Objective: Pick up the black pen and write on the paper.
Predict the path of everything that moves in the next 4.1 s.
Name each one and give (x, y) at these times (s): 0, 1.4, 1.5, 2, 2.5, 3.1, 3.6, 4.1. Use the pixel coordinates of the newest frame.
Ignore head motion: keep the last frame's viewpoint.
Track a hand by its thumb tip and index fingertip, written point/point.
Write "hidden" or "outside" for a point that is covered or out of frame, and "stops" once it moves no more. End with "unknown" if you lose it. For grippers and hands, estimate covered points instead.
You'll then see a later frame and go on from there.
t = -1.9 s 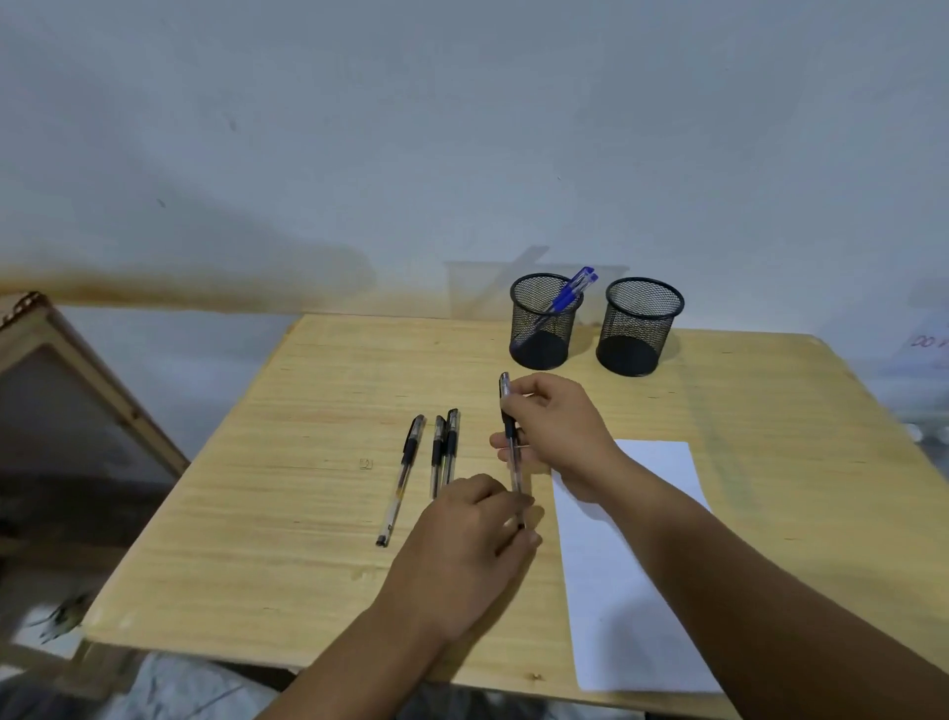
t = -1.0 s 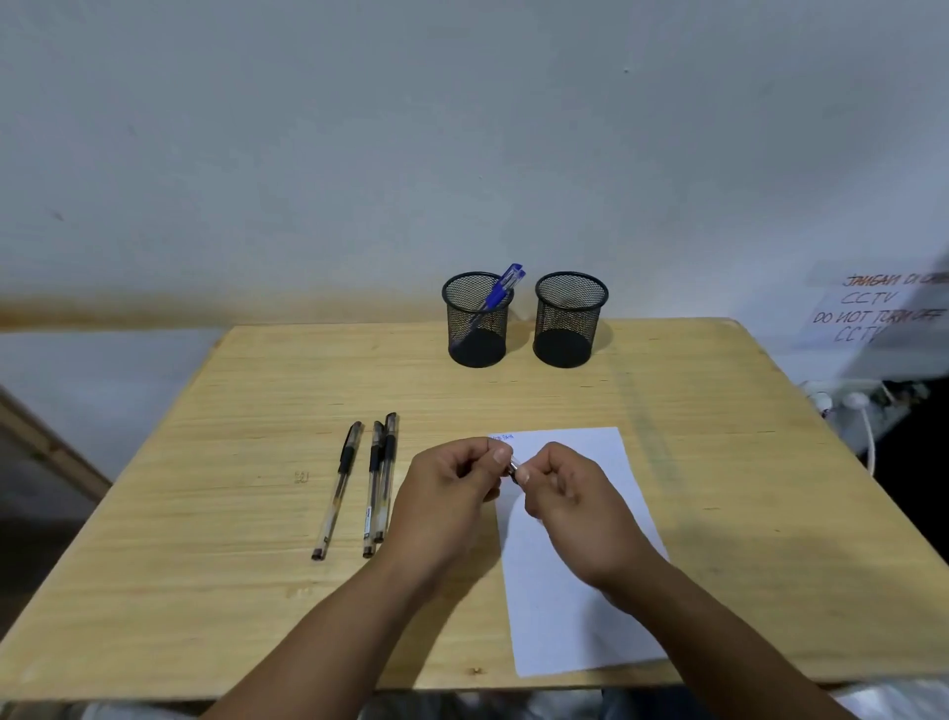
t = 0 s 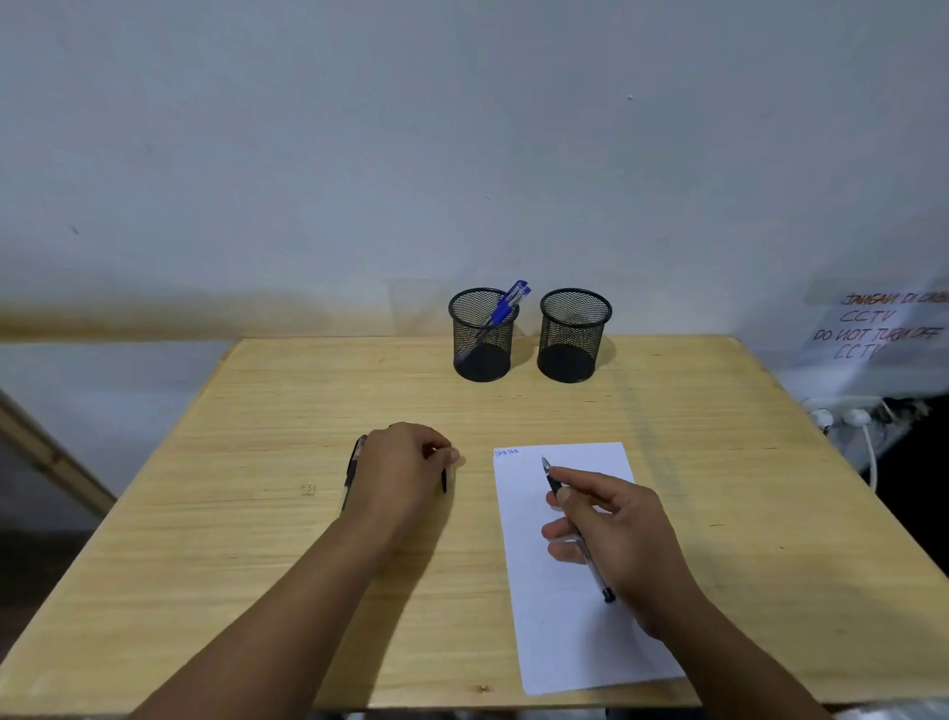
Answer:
black gel pen: (578, 531) (586, 423) (585, 424) (583, 425) (601, 418) (607, 428) (614, 461) (634, 462)
clear pen cap with black clip: (443, 475) (444, 471) (444, 471) (444, 471) (444, 471) (448, 475) (450, 477) (508, 459)
left hand: (453, 445)/(455, 455) (542, 543)/(509, 473) (541, 543)/(508, 474) (541, 542)/(508, 474) (546, 543)/(508, 471) (479, 485)/(495, 465) (436, 468)/(457, 464) (488, 457)/(500, 449)
right hand: (565, 491)/(547, 471) (538, 439)/(550, 439) (536, 438)/(551, 437) (535, 439)/(548, 439) (554, 426)/(559, 432) (554, 435)/(560, 438) (559, 475)/(565, 468) (578, 475)/(586, 460)

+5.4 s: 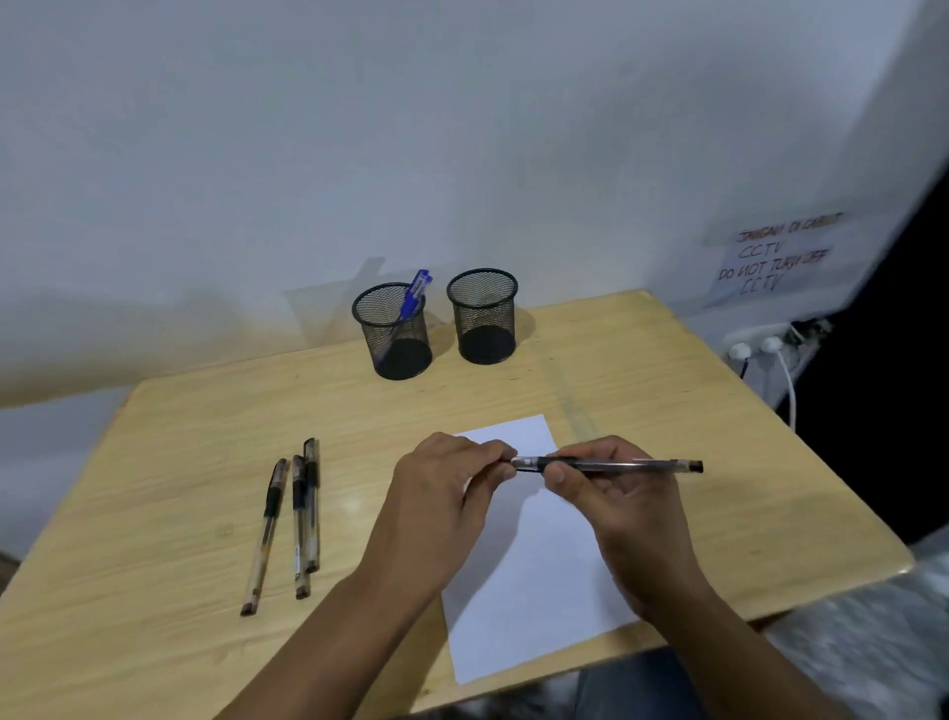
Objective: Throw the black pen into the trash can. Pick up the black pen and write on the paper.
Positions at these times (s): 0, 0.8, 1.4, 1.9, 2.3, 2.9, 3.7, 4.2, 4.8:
black gel pen: (605, 466) outside hidden hidden hidden hidden hidden hidden hidden
black gel pen: (313, 505) (313, 505) (313, 505) (313, 505) (313, 505) (313, 505) (223, 515) (398, 492) (396, 499)
clear pen cap with black clip: (522, 463) outside hidden hidden hidden hidden hidden hidden hidden
clear pen cap with black clip: (311, 453) (311, 453) (311, 453) (311, 453) (311, 453) (311, 453) (336, 415) (423, 415) (433, 460)
left hand: (504, 463)/(512, 457) (868, 578)/(851, 511) (864, 580)/(846, 516) (794, 524)/(779, 475) (491, 454)/(503, 430) (323, 588)/(311, 513) (348, 556)/(353, 531) (412, 472)/(413, 439) (420, 442)/(429, 440)
right hand: (550, 470)/(555, 462) outside outside outside (689, 433)/(681, 425) (326, 450)/(309, 430) (326, 437)/(332, 401) (434, 427)/(415, 435) (439, 455)/(432, 481)

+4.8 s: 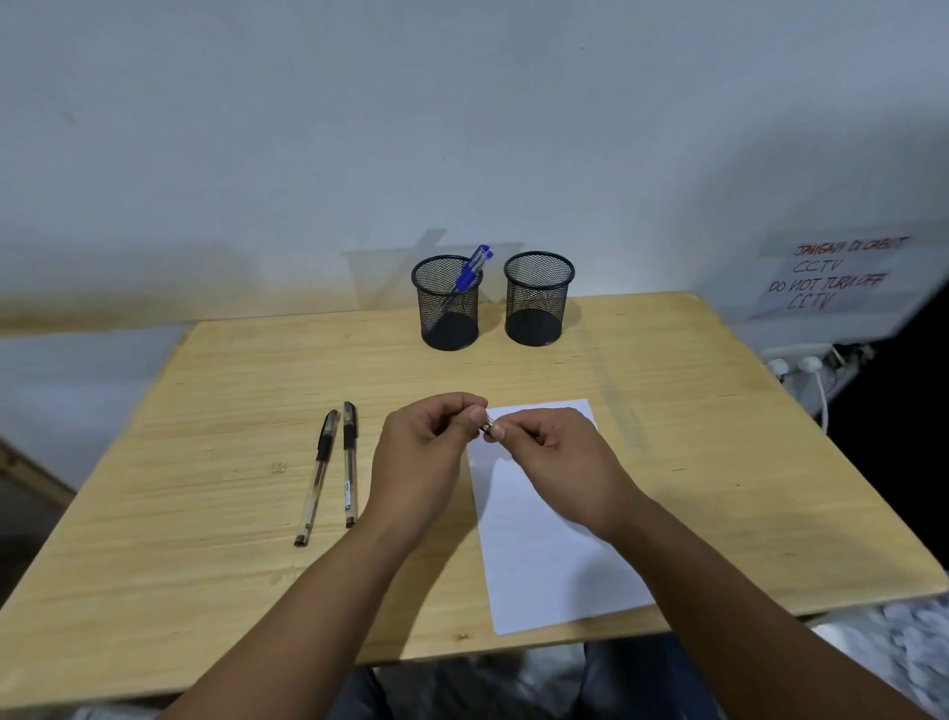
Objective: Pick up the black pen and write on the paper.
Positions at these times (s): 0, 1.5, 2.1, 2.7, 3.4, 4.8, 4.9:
black gel pen: (504, 438) (565, 463) (551, 388) stops
clear pen cap with black clip: (486, 426) (420, 419) stops
left hand: (479, 407)/(488, 405) (498, 481)/(474, 421) (498, 484)/(470, 418) stops
right hand: (496, 420)/(485, 445) (548, 440)/(528, 410) (508, 395)/(502, 386) (510, 396)/(512, 407) stops

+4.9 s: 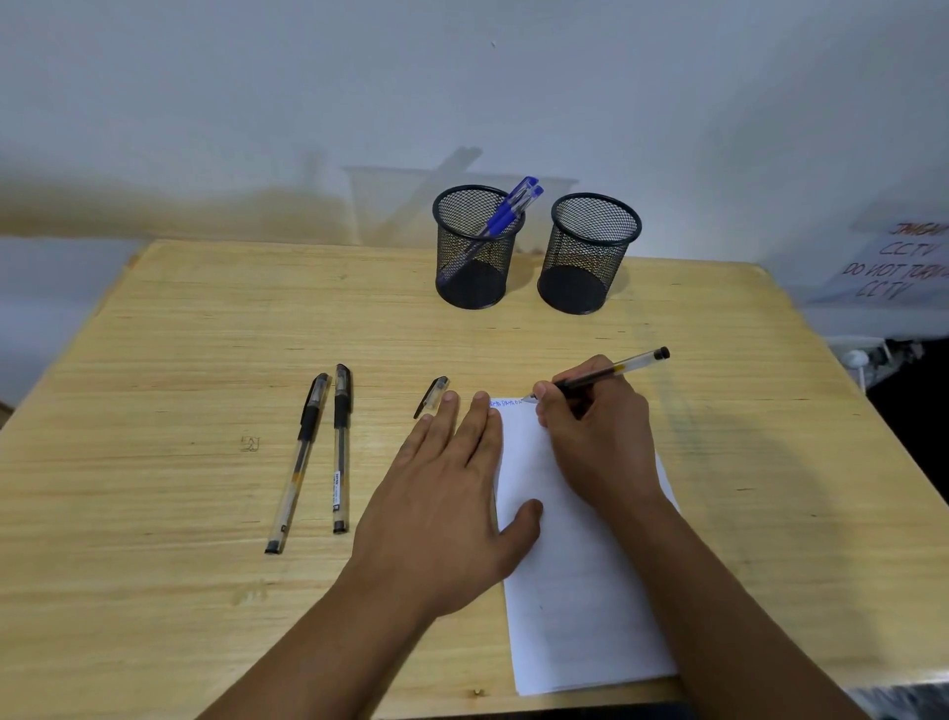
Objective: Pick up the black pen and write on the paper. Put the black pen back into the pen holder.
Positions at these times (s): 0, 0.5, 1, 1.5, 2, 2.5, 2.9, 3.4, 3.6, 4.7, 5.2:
black gel pen: (598, 376) (604, 374) (602, 374) (628, 372) (636, 371) (659, 420) (637, 421) (630, 407) (614, 408) (570, 232) (494, 237)
clear pen cap with black clip: (432, 395) (432, 395) (432, 395) (432, 395) (432, 395) (441, 377) (467, 391) (491, 400) (505, 402) hidden hidden
left hand: (537, 493)/(497, 394) (536, 493)/(497, 394) (535, 492)/(496, 394) (536, 495)/(495, 393) (527, 471)/(490, 386) (438, 386)/(422, 406) (464, 362)/(464, 364) (467, 386)/(471, 392) (477, 389)/(481, 395) (473, 321)/(465, 313) (483, 282)/(452, 261)
right hand: (545, 380)/(553, 388) (549, 378)/(561, 388) (548, 381)/(561, 387) (571, 372)/(575, 381) (577, 372)/(583, 382) (603, 424)/(607, 436) (577, 435)/(594, 423) (558, 419)/(576, 405) (546, 422)/(561, 409) (592, 274)/(580, 257) (541, 192)/(520, 196)

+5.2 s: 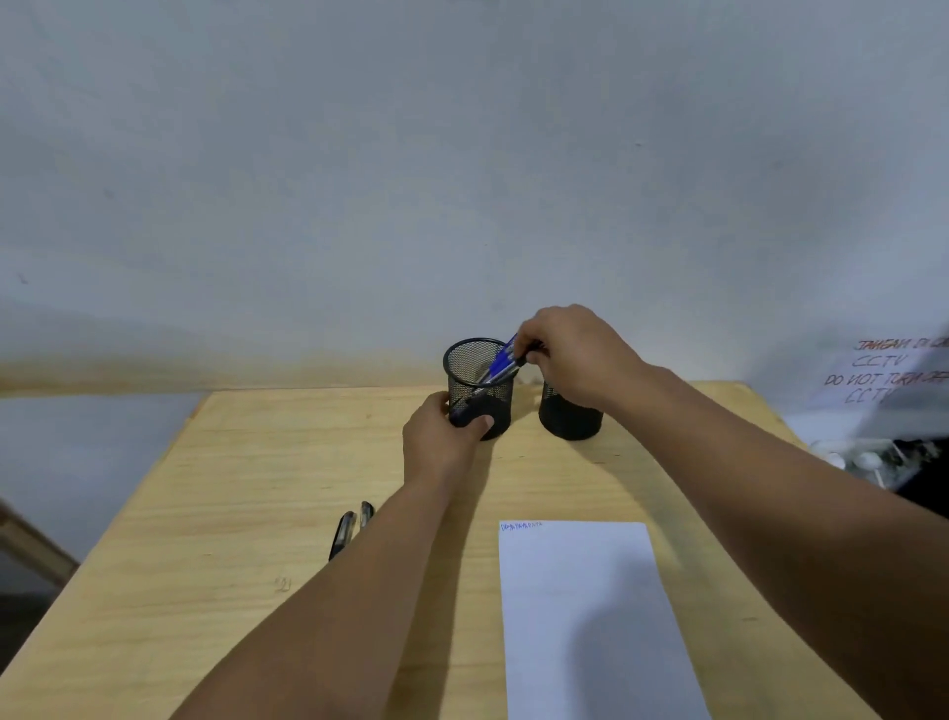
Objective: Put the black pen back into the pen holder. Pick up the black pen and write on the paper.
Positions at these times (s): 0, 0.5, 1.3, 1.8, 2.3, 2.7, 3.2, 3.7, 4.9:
black gel pen with barcode label: (366, 515) (362, 544) (356, 587) (426, 616) (605, 620) (585, 639) (609, 676) (617, 684) (633, 535)
clear pen cap with black clip: (366, 512) (368, 514) (370, 516) (437, 503) (557, 505) (547, 577) (521, 538) (452, 558) (447, 525)
left hand: (488, 418)/(461, 400) (473, 429)/(466, 409) (381, 673)/(385, 628) (463, 707)/(448, 642) (558, 630)/(554, 579) (539, 554)/(553, 573) (503, 510)/(510, 510) (463, 520)/(462, 542) (546, 641)/(514, 542)
right hand: (530, 347)/(514, 350) (509, 362)/(494, 339) (363, 515)/(366, 492) (429, 519)/(427, 486) (565, 517)/(544, 524) (551, 590)/(555, 613) (562, 598)/(540, 579) (583, 600)/(574, 557) (581, 519)/(566, 513)

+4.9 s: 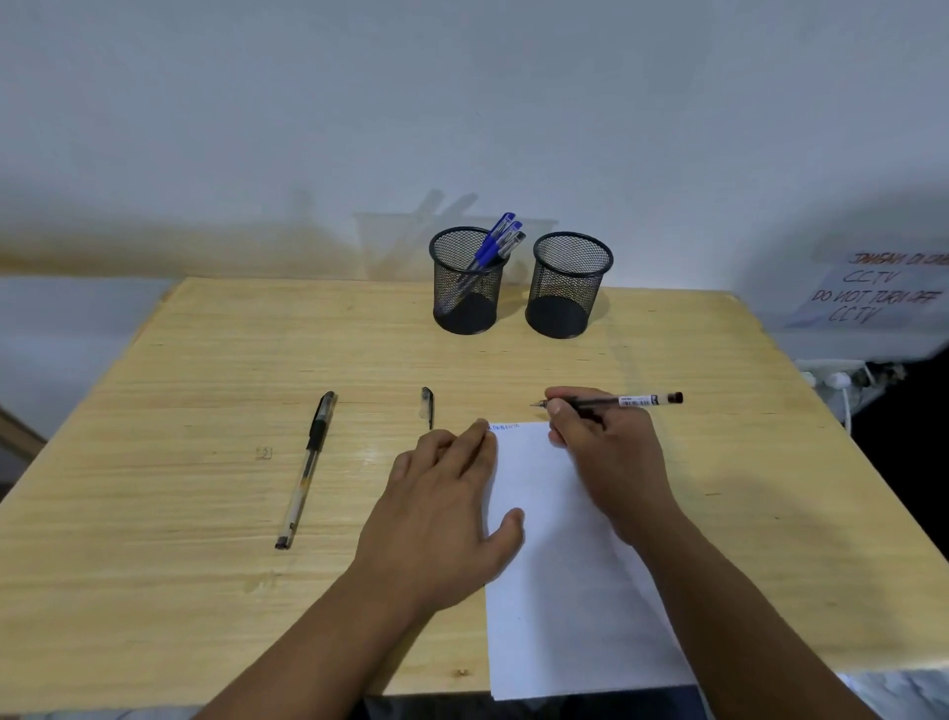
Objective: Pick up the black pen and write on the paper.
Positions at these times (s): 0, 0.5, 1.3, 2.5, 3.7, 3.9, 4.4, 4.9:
black gel pen with barcode label: (609, 401) (596, 400) (595, 403) (599, 400) (601, 402) (602, 400) (603, 399) (640, 399)
right hand: (559, 401)/(545, 395) (544, 409)/(540, 418) (541, 408)/(540, 415) (542, 411)/(542, 415) (546, 408)/(548, 411) (546, 409)/(548, 412) (548, 409)/(554, 412) (583, 399)/(581, 401)

